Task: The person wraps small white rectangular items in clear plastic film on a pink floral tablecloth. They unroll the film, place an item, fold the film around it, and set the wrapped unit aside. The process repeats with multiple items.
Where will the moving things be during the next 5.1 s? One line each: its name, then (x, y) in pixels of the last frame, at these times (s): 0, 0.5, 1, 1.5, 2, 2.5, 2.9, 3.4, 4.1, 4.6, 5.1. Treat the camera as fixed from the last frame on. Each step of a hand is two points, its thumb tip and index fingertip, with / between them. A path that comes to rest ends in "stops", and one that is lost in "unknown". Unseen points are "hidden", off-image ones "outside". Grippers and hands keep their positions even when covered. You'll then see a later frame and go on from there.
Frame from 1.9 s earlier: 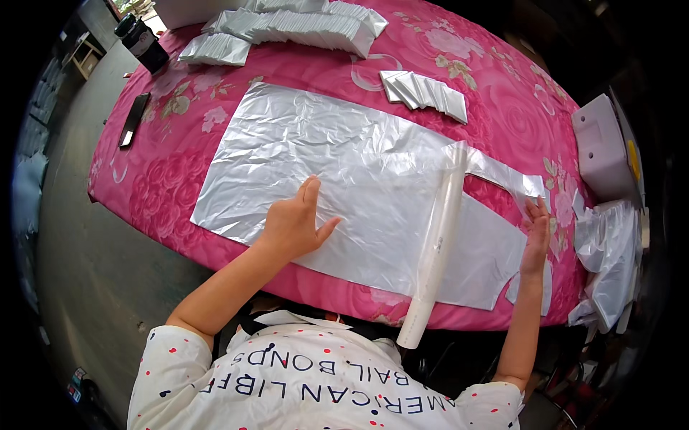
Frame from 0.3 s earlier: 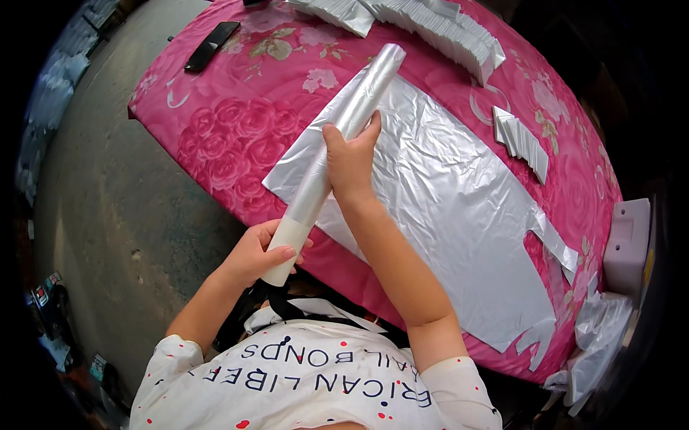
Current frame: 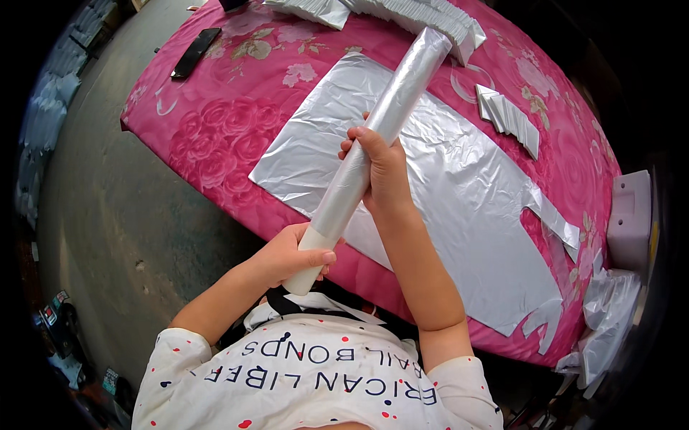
white plastic tube: (364, 161) (365, 192) (347, 244) (343, 248) (313, 279) (409, 218) (420, 203) (450, 204) (439, 198) (464, 162) (464, 162)
thin translucent plastic bag: (379, 131) (391, 163) (380, 221) (375, 229) (471, 209) (428, 209) (431, 214) (430, 212) (428, 222) (425, 232) (413, 266)
left hand: (333, 257)/(342, 246) (340, 233)/(346, 237) (317, 285)/(318, 284) (317, 293)/(317, 286) (269, 312)/(276, 299) (397, 248)/(413, 224) unknown
right hand: (358, 128)/(365, 116) (361, 176)/(373, 159) (471, 157)/(463, 158) (440, 184)/(441, 190) (537, 181)/(535, 185) (483, 159)/(481, 165) (486, 151)/(483, 152) (467, 236)/(479, 206) (459, 224)/(465, 195) (454, 231)/(451, 207) (435, 267)/(429, 243)

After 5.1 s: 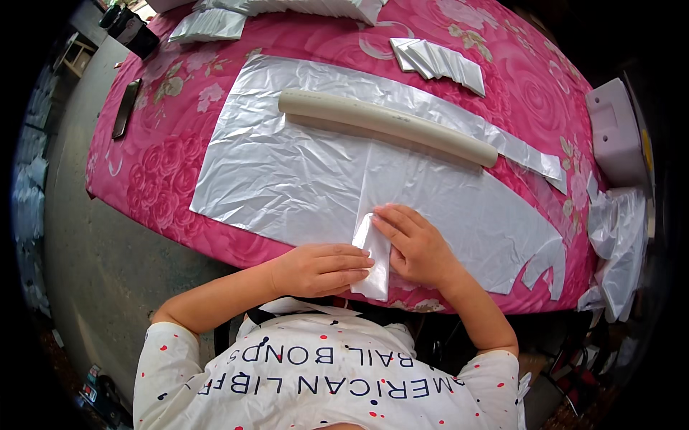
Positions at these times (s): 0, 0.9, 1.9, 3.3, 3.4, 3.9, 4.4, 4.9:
thin translucent plastic bag: (372, 247) (370, 243) (391, 177) (383, 224) (386, 211) (383, 190) (389, 193) (381, 190)
left hand: (345, 288)/(365, 268) (348, 252)/(374, 224) (377, 237)/(379, 191) (360, 245)/(375, 223) (359, 238)/(367, 209) (364, 207)/(349, 163) (399, 235)/(384, 169) (383, 237)/(363, 172)
right hand: (396, 243)/(379, 220) (391, 238)/(382, 221) (400, 204)/(415, 179) (402, 229)/(400, 223) (402, 219)/(401, 220) (394, 192)/(403, 211) (394, 195)/(400, 212) (392, 206)/(402, 186)

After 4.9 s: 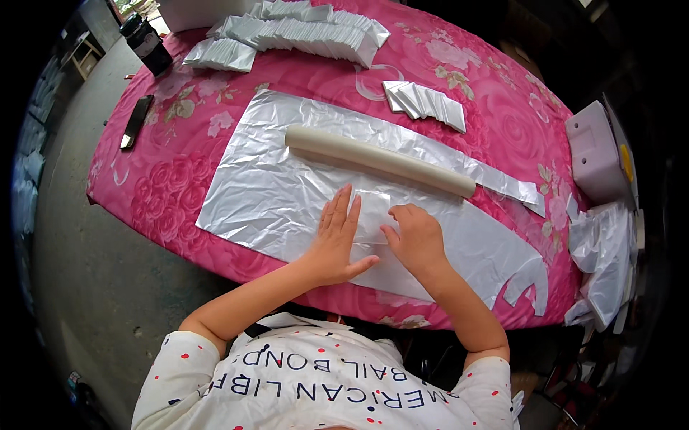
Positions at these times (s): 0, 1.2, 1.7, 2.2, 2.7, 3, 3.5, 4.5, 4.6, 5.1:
thin translucent plastic bag: (372, 217) (465, 125) hidden hidden hidden hidden hidden hidden hidden hidden
small bunch of folded white bags: (425, 102) (425, 102) (412, 103) (385, 204) (383, 224) (370, 195) (254, 51) stops
left hand: (373, 259)/(358, 200) (381, 114)/(374, 113) (416, 94)/(405, 99) (387, 225)/(381, 174) (373, 241)/(376, 199) (354, 207)/(353, 180) (251, 59)/(239, 48) (235, 57)/(213, 58) (223, 57)/(217, 67) (225, 59)/(230, 70)
right hand: (382, 232)/(391, 214) (470, 122)/(469, 123) (418, 104)/(424, 108) (382, 221)/(399, 166) (381, 235)/(384, 208) (370, 224)/(375, 204) (368, 240)/(372, 217) (246, 81)/(271, 53) (244, 79)/(269, 52) (247, 85)/(273, 55)

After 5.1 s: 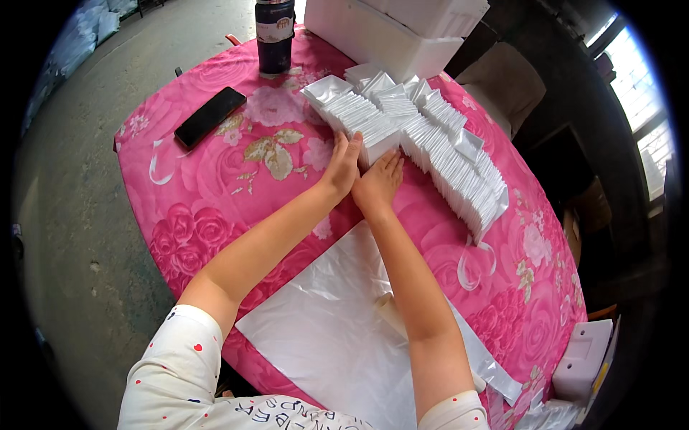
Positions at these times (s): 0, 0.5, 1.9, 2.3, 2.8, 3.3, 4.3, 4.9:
small bunch of folded white bags: (378, 140) (378, 149) (381, 156) stops
long row of folded white bags: (441, 158) (441, 158) (438, 159) (439, 159) (436, 153) (433, 150) (427, 142) (432, 148)
left hand: (353, 131)/(342, 132) (353, 138)/(340, 136) (317, 206)/(313, 174) (318, 206)/(314, 175) unknown
right hand: (352, 167)/(396, 151) (354, 175)/(402, 162) (451, 219)/(492, 212) (449, 211)/(485, 202) (441, 206)/(477, 194) unknown

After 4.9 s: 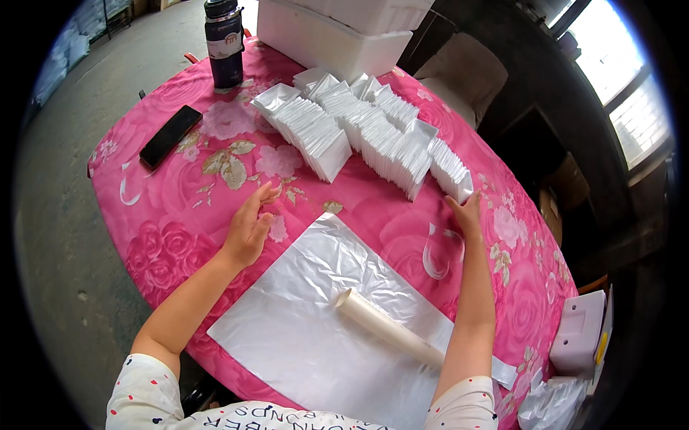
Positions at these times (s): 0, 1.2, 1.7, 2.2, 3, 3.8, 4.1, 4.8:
white plastic tube: (407, 341) (407, 341) (407, 341) (407, 341) (407, 341) (409, 353) (405, 368) (388, 402)
left hand: (271, 213)/(269, 183) (275, 216)/(272, 185) (277, 216)/(273, 186) (278, 216)/(273, 186) (280, 217)/(275, 186) (283, 291)/(278, 261) (305, 369)/(314, 349) (355, 401)/(375, 381)
right hand: (446, 195)/(478, 188) (429, 175)/(453, 156) (427, 176)/(451, 153) (414, 189)/(429, 159) (403, 188)/(427, 167) (426, 367)/(440, 348) (416, 392)/(433, 374) (362, 407)/(392, 387)

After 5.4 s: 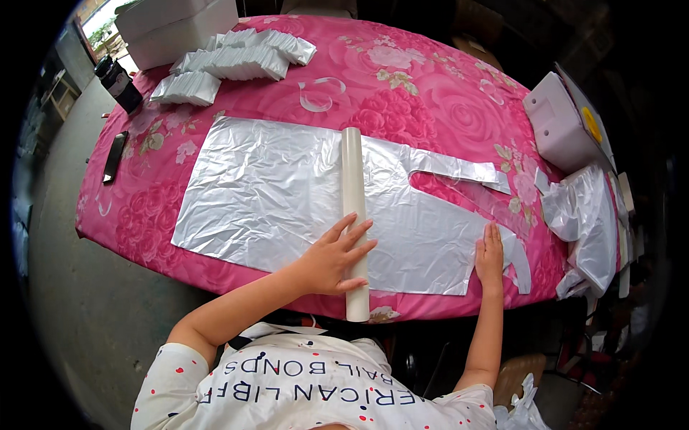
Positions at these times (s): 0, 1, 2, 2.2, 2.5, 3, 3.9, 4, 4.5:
white plastic tube: (355, 220) (376, 234) stops
left hand: (364, 281)/(374, 242) (384, 293)/(393, 252) unknown
right hand: (478, 241)/(487, 224) (500, 253)/(512, 242) (420, 230)/(435, 206) (418, 230)/(433, 204) (466, 223)/(480, 208) (510, 207)/(513, 208) (487, 240)/(496, 228) (501, 244)/(507, 235) (403, 257)/(411, 249)

